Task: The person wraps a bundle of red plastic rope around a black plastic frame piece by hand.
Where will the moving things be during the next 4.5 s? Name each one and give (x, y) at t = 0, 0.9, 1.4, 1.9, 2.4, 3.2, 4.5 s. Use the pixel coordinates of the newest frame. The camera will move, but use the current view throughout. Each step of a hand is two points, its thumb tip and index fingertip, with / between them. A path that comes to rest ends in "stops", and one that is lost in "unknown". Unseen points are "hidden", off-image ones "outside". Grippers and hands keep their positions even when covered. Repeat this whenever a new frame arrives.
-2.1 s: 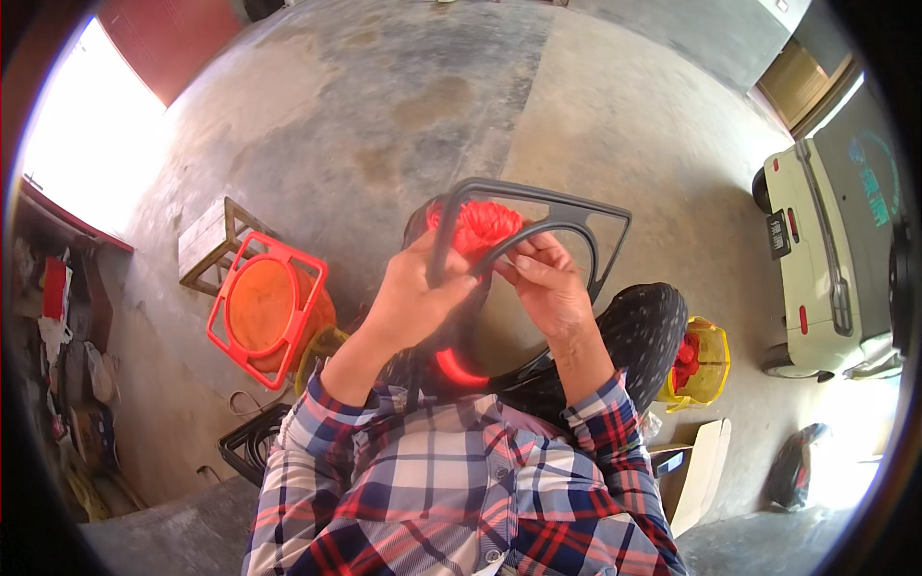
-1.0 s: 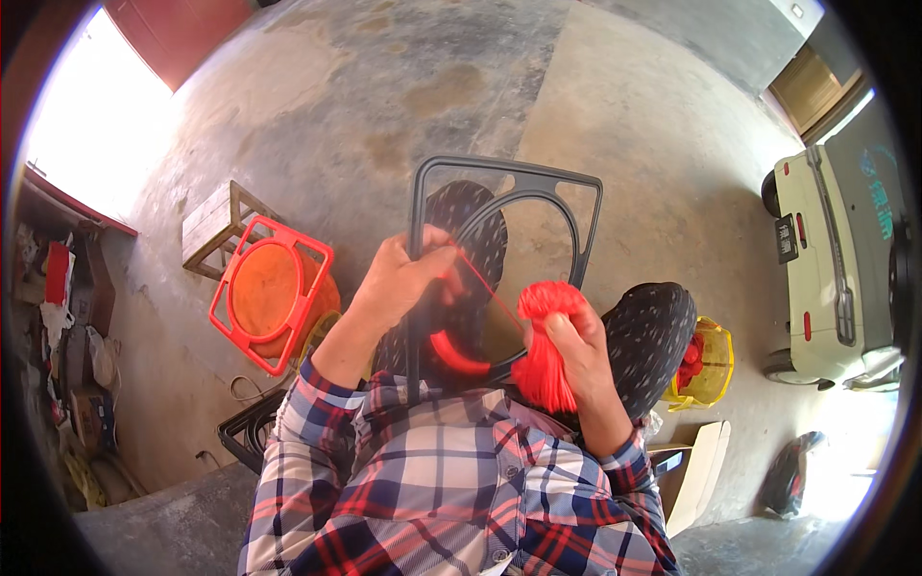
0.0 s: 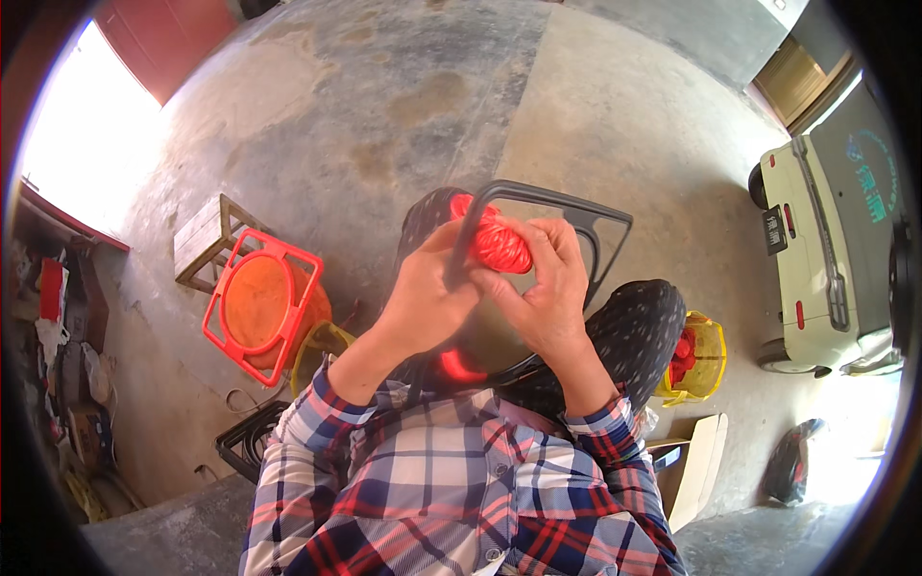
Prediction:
black plastic frame with round opening: (519, 284) (499, 280) (500, 280) (500, 275) (451, 273) (500, 278) (483, 274)
bundle of red plastic rope: (494, 239) (500, 270) (466, 228) (537, 264) (650, 297) (466, 223) (507, 302)
left hand: (485, 282)/(487, 277) (450, 256)/(448, 265) (461, 272)/(462, 262) (453, 260)/(454, 251) (385, 246)/(394, 255) (459, 265)/(455, 259) (410, 249)/(453, 288)
right hand: (482, 271)/(508, 224) (497, 239)/(494, 232) (501, 251)/(517, 219) (522, 304)/(544, 256) (684, 251)/(658, 243) (506, 253)/(518, 226) (486, 292)/(507, 273)

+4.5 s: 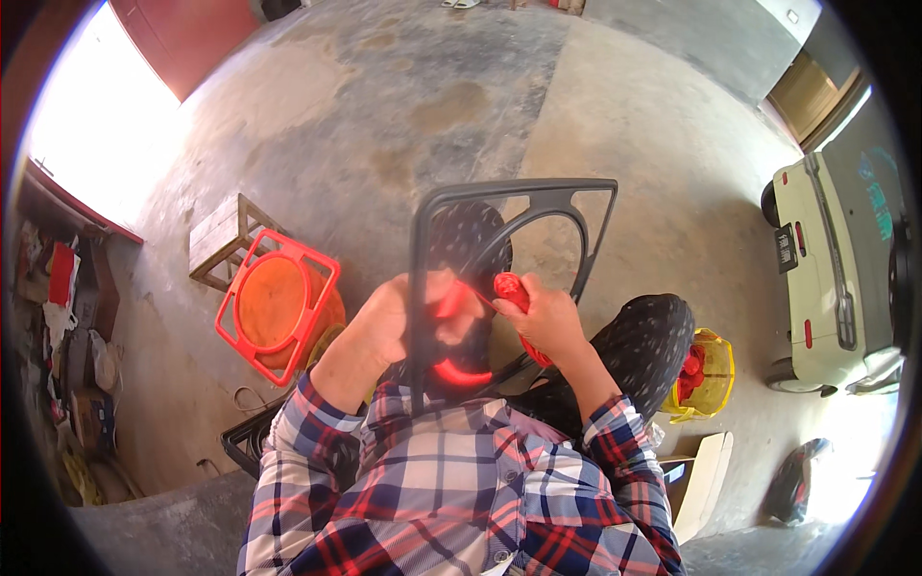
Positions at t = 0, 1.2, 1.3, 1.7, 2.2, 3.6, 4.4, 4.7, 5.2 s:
black plastic frame with round opening: (498, 284) (509, 284) (507, 285) (479, 277) (475, 267) (494, 283) (513, 282) (522, 286) (481, 277)
bundle of red plastic rope: (520, 312) (485, 261) (539, 238) (580, 310) (522, 304) (526, 311) (468, 252) (479, 258) (591, 317)
left hand: (428, 256)/(468, 297) (444, 266)/(477, 271) (435, 268)/(477, 272) (415, 259)/(437, 274) (424, 270)/(446, 271) (427, 259)/(458, 281) (464, 286)/(483, 281) (478, 291)/(491, 285) (408, 250)/(431, 261)
right hand: (500, 302)/(521, 285) (513, 290)/(525, 235) (603, 243)/(586, 204) (611, 288)/(582, 276) (516, 308)/(535, 289) (534, 283)/(536, 269) (520, 304)/(532, 253) (527, 312)/(545, 264) (607, 291)/(606, 270)

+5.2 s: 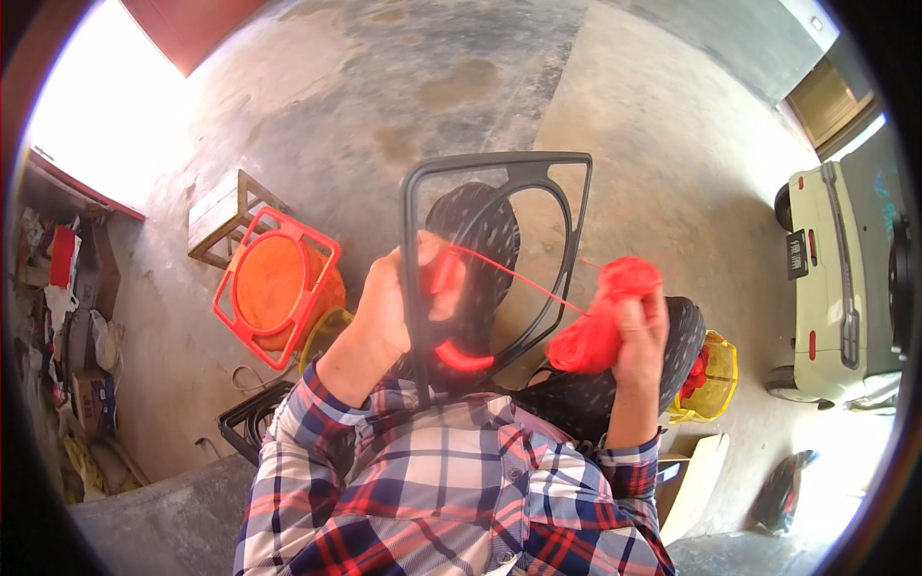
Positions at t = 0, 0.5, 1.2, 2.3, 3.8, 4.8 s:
black plastic frame with round opening: (493, 269) (544, 286) (530, 276) (553, 310) (556, 312) (496, 263)
bundle of red plastic rope: (605, 318) (511, 239) (592, 248) (511, 269) (503, 266) (552, 318)
left hand: (415, 238)/(440, 250) (480, 260)/(519, 276) (453, 259)/(492, 253) (461, 243)/(530, 306) (470, 247)/(540, 292) (424, 244)/(445, 241)
right hand: (624, 294)/(624, 269) (546, 260)/(543, 229) (658, 266)/(656, 218) (559, 295)/(547, 252) (580, 298)/(562, 241) (555, 312)/(571, 297)

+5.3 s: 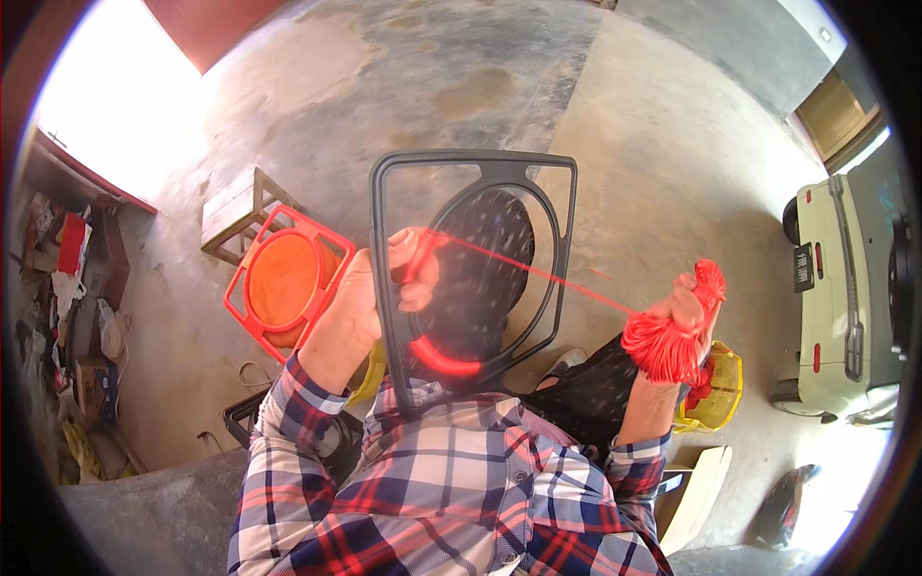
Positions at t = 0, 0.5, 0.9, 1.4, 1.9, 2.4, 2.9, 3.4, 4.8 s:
black plastic frame with round opening: (474, 272) (492, 272) (556, 317) (538, 282) (488, 268) (552, 302) (538, 281) (509, 271) (553, 282)
bundle of red plastic rope: (677, 328) (534, 326) (499, 273) (503, 261) (626, 325) (527, 247) (502, 257) (635, 312) (500, 236)
left hand: (407, 229)/(435, 239) (437, 248)/(473, 246) (477, 255)/(541, 299) (486, 270)/(504, 269) (406, 239)/(445, 242) (482, 248)/(542, 304) (489, 279)/(501, 273) (421, 245)/(467, 244) (496, 259)/(516, 274)
right hand: (720, 306)/(694, 276) (521, 315)/(530, 302) (574, 317)/(564, 261) (537, 308)/(564, 242) (634, 295)/(614, 280) (548, 265)/(541, 238) (540, 315)/(556, 251) (673, 278)/(637, 260) (519, 263)/(549, 215)

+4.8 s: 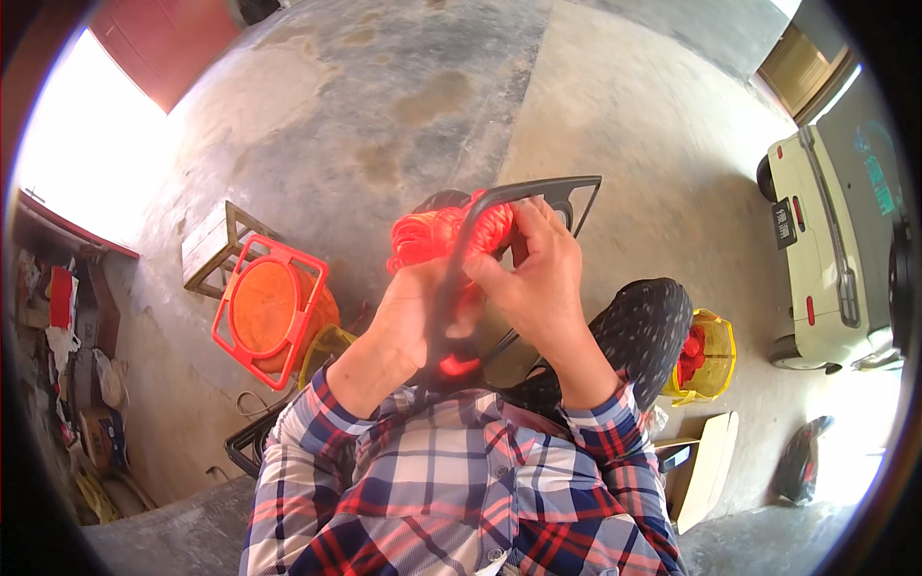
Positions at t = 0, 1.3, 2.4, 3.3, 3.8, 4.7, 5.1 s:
black plastic frame with round opening: (510, 274) (477, 271) (478, 269) (545, 331) (502, 272) (523, 288) (513, 285)
bundle of red plastic rope: (449, 236) (503, 305) (593, 257) (507, 301) (472, 250) (492, 238) (466, 262)
left hand: (450, 259)/(472, 270) (428, 256)/(463, 275) (402, 258)/(449, 241) (483, 275)/(511, 292) (448, 276)/(469, 265) (455, 273)/(507, 289) (439, 296)/(472, 292)
right hand: (470, 259)/(494, 208) (493, 276)/(496, 274) (660, 251)/(631, 207) (551, 289)/(510, 266) (518, 286)/(540, 229) (513, 239)/(493, 206) (511, 265)/(507, 212)

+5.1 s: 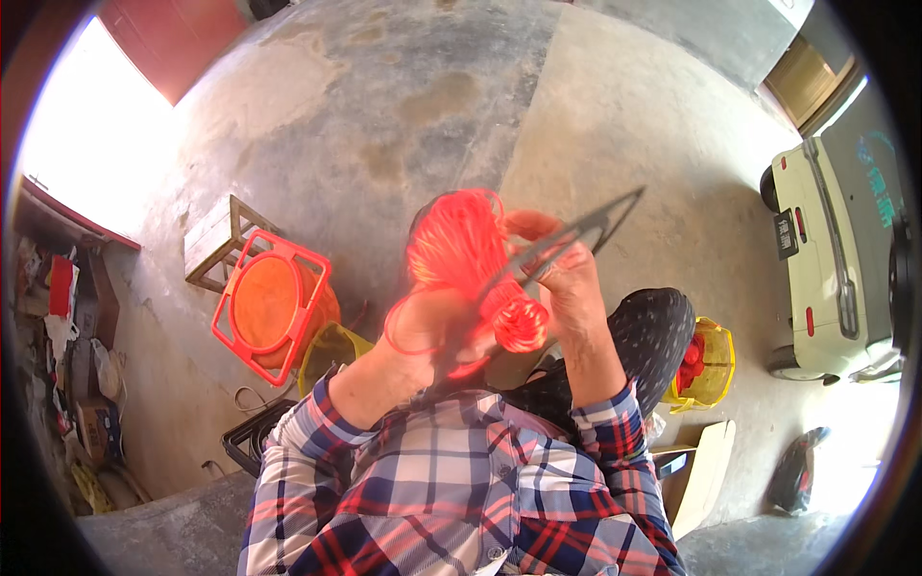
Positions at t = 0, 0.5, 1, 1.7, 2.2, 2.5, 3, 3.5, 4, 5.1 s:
black plastic frame with round opening: (519, 288) (509, 278) (517, 289) (512, 283) (492, 277) (463, 267) (482, 278) (561, 323) (511, 273) (499, 277)
bundle of red plastic rope: (473, 264) (508, 252) (627, 232) (713, 280) (717, 279) (654, 317) (513, 326) (498, 298) (472, 255) (514, 283)
left hand: (445, 297)/(478, 294) (445, 298)/(473, 296) (454, 262)/(505, 257) (446, 259)/(480, 248) (441, 267)/(465, 238) (411, 248)/(418, 245) (434, 255)/(470, 278) (475, 266)/(537, 320) (470, 278)/(486, 272) (443, 281)/(468, 267)
right hand: (518, 268)/(514, 215) (525, 296)/(549, 236) (693, 221)/(655, 183) (739, 246)/(722, 227) (747, 243)/(737, 239) (681, 277)/(653, 275) (492, 308)/(514, 295) (550, 285)/(495, 273) (512, 311)/(523, 254) (507, 260)/(508, 237)

